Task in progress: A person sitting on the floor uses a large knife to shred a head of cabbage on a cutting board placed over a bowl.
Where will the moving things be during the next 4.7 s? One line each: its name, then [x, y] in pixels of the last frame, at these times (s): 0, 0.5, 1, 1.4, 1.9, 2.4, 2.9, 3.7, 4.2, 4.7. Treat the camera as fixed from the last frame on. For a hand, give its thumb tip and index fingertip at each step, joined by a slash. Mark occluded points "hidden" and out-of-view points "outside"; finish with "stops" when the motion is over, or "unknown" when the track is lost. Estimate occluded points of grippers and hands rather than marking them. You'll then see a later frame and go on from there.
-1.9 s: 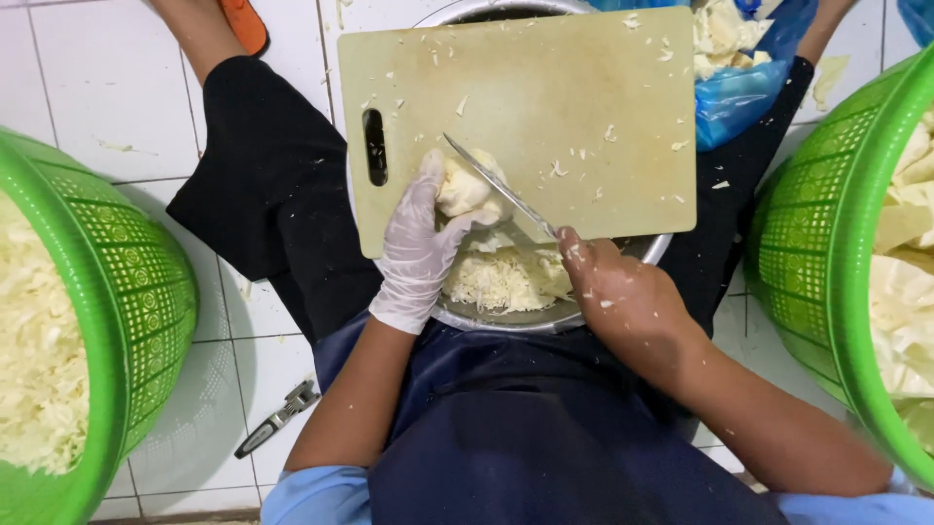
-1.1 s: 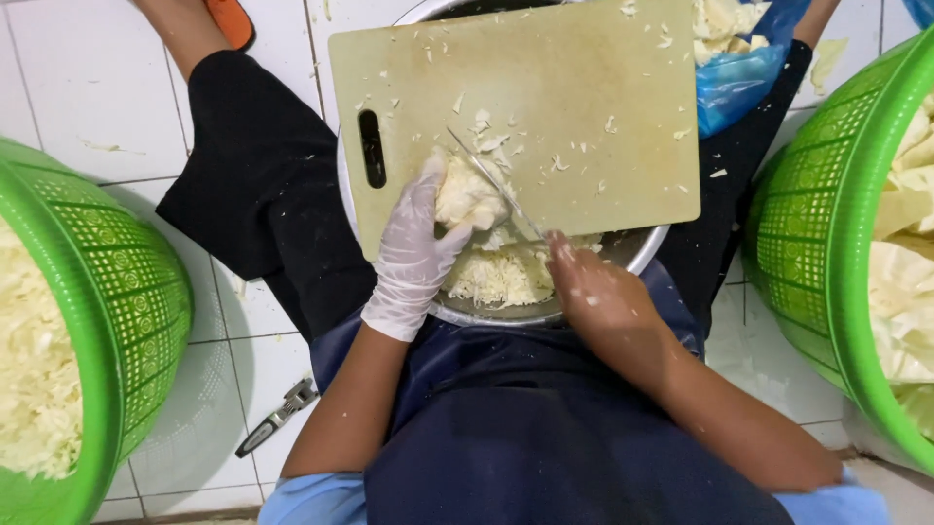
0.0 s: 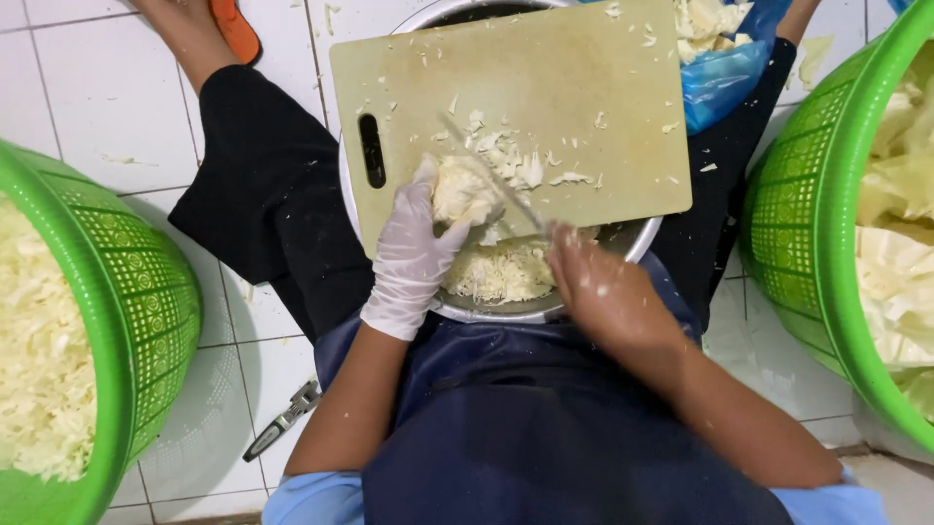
large kitchen knife: [504, 187] [480, 167] [478, 179] [478, 173] [474, 185] [492, 181] [490, 187] [465, 177] [519, 104] [520, 235]
chunk of cabbage: [463, 191] [460, 192] [456, 192] [461, 194] [453, 197] [454, 197] [456, 195] [455, 203] [396, 168] [392, 157]
left hand: [475, 218]/[434, 163] [476, 220]/[434, 175] [477, 215]/[428, 163] [471, 220]/[426, 166] [474, 223]/[433, 180] [482, 223]/[429, 171] [479, 222]/[430, 183] [484, 229]/[428, 177] [418, 186]/[376, 171] [412, 173]/[364, 145]
right hand: [543, 266]/[555, 236] [514, 232]/[519, 202] [511, 248]/[518, 224] [515, 237]/[515, 216] [519, 255]/[523, 228] [522, 250]/[534, 222] [519, 248]/[528, 216] [498, 245]/[505, 219] [570, 154]/[572, 126] [591, 234]/[589, 232]

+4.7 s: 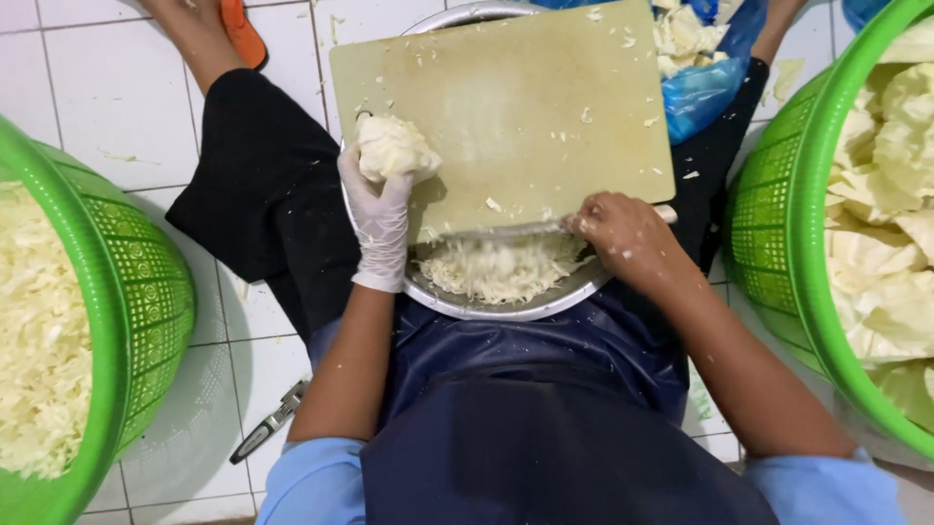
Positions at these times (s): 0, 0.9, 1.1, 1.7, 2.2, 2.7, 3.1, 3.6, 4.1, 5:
large kitchen knife: [514, 230] [522, 169] [504, 148] [496, 148] [498, 149] [505, 145] [530, 142] [529, 145] [511, 159] [510, 167]
chunk of cabbage: [394, 149] [490, 163] [489, 163] [487, 167] [485, 173] [492, 170] [494, 162] [486, 159] [484, 159] [479, 163]
left hand: [412, 166]/[367, 138] [495, 194]/[465, 143] [495, 195]/[466, 147] [492, 197]/[466, 148] [536, 234]/[499, 183] [479, 176]/[477, 177] [486, 182]/[478, 164] [480, 157]/[472, 157] [490, 176]/[476, 166] [485, 167]/[459, 149]
right hand: [581, 229]/[579, 228] [566, 233]/[566, 207] [549, 214]/[542, 180] [537, 209]/[534, 180] [537, 210]/[536, 188] [535, 210]/[545, 181] [557, 221]/[569, 193] [558, 219]/[569, 189] [540, 229]/[548, 202] [541, 236]/[549, 207]

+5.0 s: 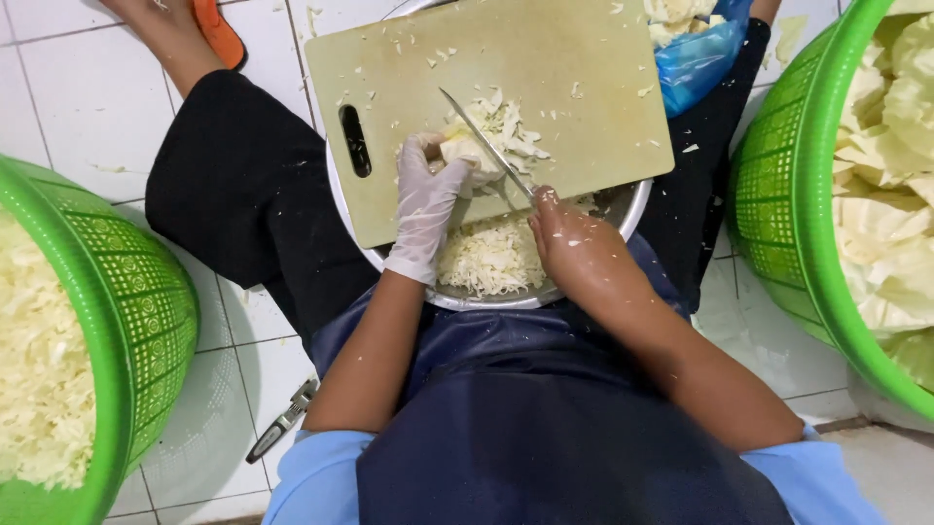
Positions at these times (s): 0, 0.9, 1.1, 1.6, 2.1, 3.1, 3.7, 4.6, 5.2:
large kitchen knife: [496, 155] [482, 136] [513, 135] [498, 163] [478, 145] [466, 158] [527, 78] [540, 173] [609, 110]
chunk of cabbage: [466, 152] [466, 158] [467, 156] [463, 156] [464, 157] [451, 163] [449, 168] [389, 117] [387, 127]
left hand: [472, 156]/[445, 138] [467, 163]/[442, 144] [461, 166]/[435, 146] [466, 166]/[443, 157] [470, 160]/[452, 153] [456, 158]/[427, 149] [449, 174]/[416, 154] [394, 120]/[377, 93] [425, 119]/[397, 99]
right hand: [532, 225]/[540, 194] [505, 202]/[514, 174] [541, 202]/[548, 172] [533, 232]/[540, 205] [504, 188]/[515, 224] [498, 222]/[498, 195] [559, 143]/[566, 125] [603, 196]/[598, 196] [648, 154]/[652, 131]

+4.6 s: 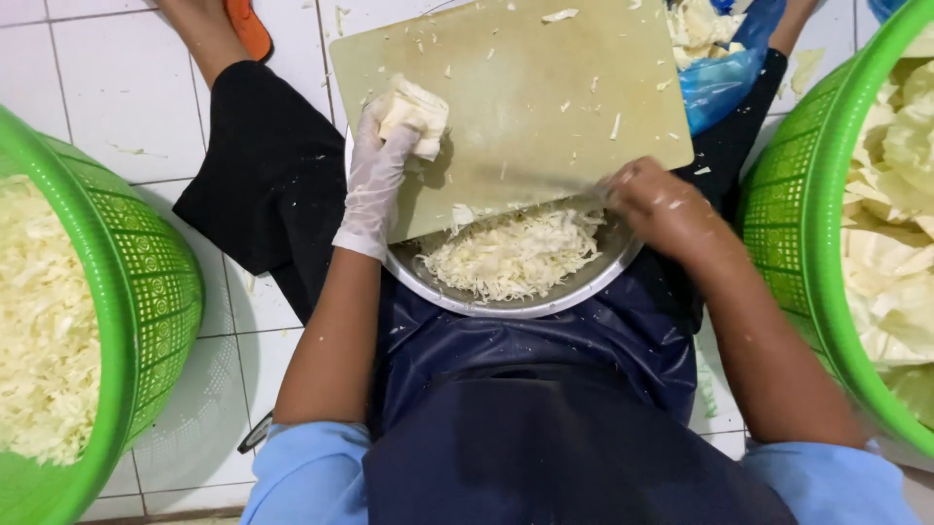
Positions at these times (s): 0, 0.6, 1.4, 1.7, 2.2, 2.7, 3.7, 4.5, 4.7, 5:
large kitchen knife: [555, 182] [625, 126] [524, 166] [530, 162] [518, 167] [502, 151] [501, 158] [521, 160] [508, 170] [506, 172]
chunk of cabbage: [413, 117] [411, 127] [488, 157] [489, 155] [482, 157] [484, 152] [477, 154] [485, 157] [478, 165] [469, 165]
pale green cutting board: [511, 102] [497, 122] stops
left hand: [417, 120]/[402, 93] [449, 121]/[422, 100] [482, 158]/[463, 143] [482, 169]/[482, 164] [490, 166]/[459, 142] [492, 159]/[467, 142] [485, 155]/[459, 145] [496, 150]/[472, 145] [484, 154]/[466, 153] [485, 159]/[471, 156]
right hand: [615, 209]/[610, 210] [661, 172]/[666, 150] [563, 232]/[569, 203] [565, 234]/[574, 202] [560, 235]/[562, 211] [537, 216]/[539, 193] [530, 227]/[536, 204] [539, 225]/[554, 199] [533, 238]/[546, 210] [533, 241]/[542, 219]

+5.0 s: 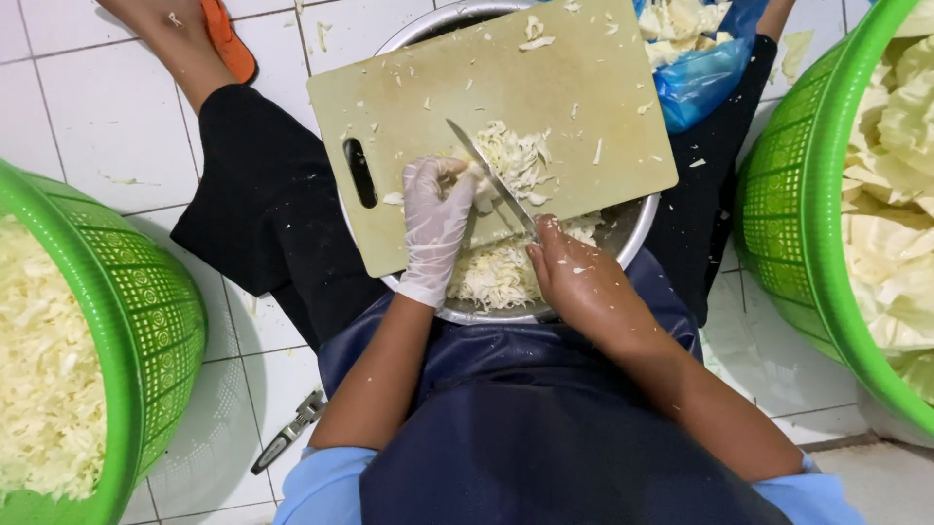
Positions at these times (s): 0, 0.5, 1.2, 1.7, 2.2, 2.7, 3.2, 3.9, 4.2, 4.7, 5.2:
large kitchen knife: [499, 184] [492, 177] [539, 207] [528, 59] [571, 251] [529, 167] [491, 155] [498, 164] [510, 181] [497, 171] [502, 177]
chunk of cabbage: [461, 178] [466, 175] [470, 173] [438, 183] [447, 174] [480, 173] [483, 175] [480, 181] stops
left hand: [477, 172]/[462, 169] [477, 173]/[461, 174] [488, 191]/[456, 173] [430, 190]/[413, 154] [436, 194]/[419, 148] [495, 214]/[462, 142] [490, 208]/[461, 157] [493, 209]/[462, 163] [500, 215]/[462, 164] [498, 213]/[459, 177] [494, 212]/[458, 178]
right hand: [531, 252]/[538, 228] [521, 242]/[526, 217] [577, 266]/[582, 231] [582, 79]/[592, 86] [615, 265]/[614, 260] [569, 231]/[572, 207] [539, 213]/[532, 189] [538, 224]/[546, 199] [550, 247]/[556, 222] [536, 227]/[543, 208] [549, 233]/[555, 212]

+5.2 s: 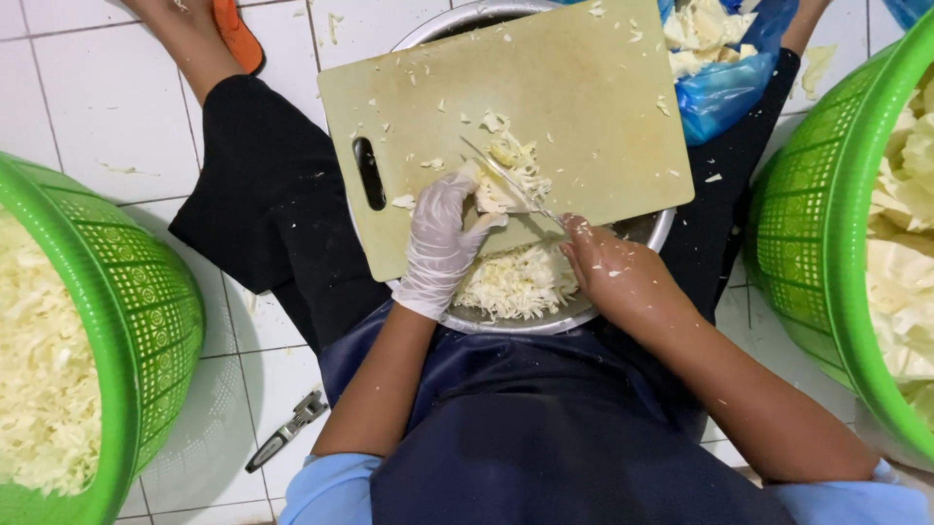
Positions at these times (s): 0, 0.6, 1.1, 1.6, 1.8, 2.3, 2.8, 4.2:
large kitchen knife: [520, 188] [519, 186] [511, 191] [506, 191] [494, 190] [491, 189] [506, 207] [555, 158]
chunk of cabbage: [493, 191] [492, 189] [486, 190] [473, 186] [467, 184] [478, 192] [472, 192] [443, 170]
left hand: [509, 223]/[473, 186] [501, 216]/[475, 195] [497, 213]/[471, 201] [502, 212]/[451, 184] [500, 207]/[451, 180] [492, 200]/[465, 170] [502, 208]/[463, 170] [464, 187]/[425, 141]
right hand: [566, 249]/[573, 227] [561, 238]/[570, 217] [560, 238]/[561, 223] [550, 245]/[557, 224] [544, 247]/[546, 231] [537, 249]/[534, 232] [550, 253]/[549, 231] [596, 210]/[599, 189]

